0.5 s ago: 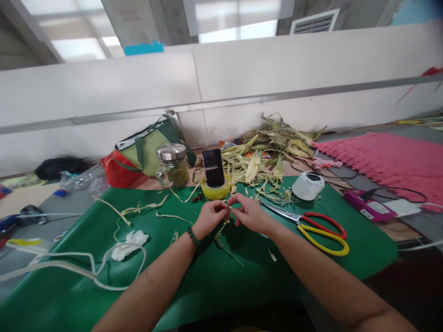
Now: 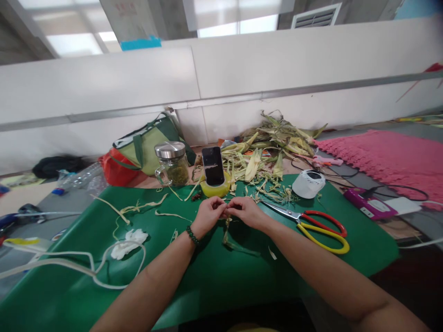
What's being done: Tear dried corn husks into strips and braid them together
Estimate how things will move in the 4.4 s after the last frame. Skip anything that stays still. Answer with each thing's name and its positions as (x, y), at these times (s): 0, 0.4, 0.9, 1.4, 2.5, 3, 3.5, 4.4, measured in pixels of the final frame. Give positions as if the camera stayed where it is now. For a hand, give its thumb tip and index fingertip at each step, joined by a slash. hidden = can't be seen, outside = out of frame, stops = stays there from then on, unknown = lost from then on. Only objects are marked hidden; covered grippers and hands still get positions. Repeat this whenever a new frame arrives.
braided corn husk strip: (228, 219) (230, 217) (231, 217) (232, 219) (232, 212) (226, 215) (226, 213) (221, 226)
left hand: (231, 204)/(226, 207) (222, 203)/(221, 198) (229, 206)/(229, 212) (235, 212)/(228, 213) (229, 208)/(226, 217) (229, 203)/(227, 214) (226, 201)/(226, 208) (227, 212)/(230, 221)
right hand: (226, 210)/(226, 213) (228, 206)/(231, 213) (228, 205)/(230, 211) (229, 206)/(230, 211) (238, 204)/(239, 207) (238, 198)/(244, 202) (229, 206)/(231, 204) (228, 221)/(225, 219)

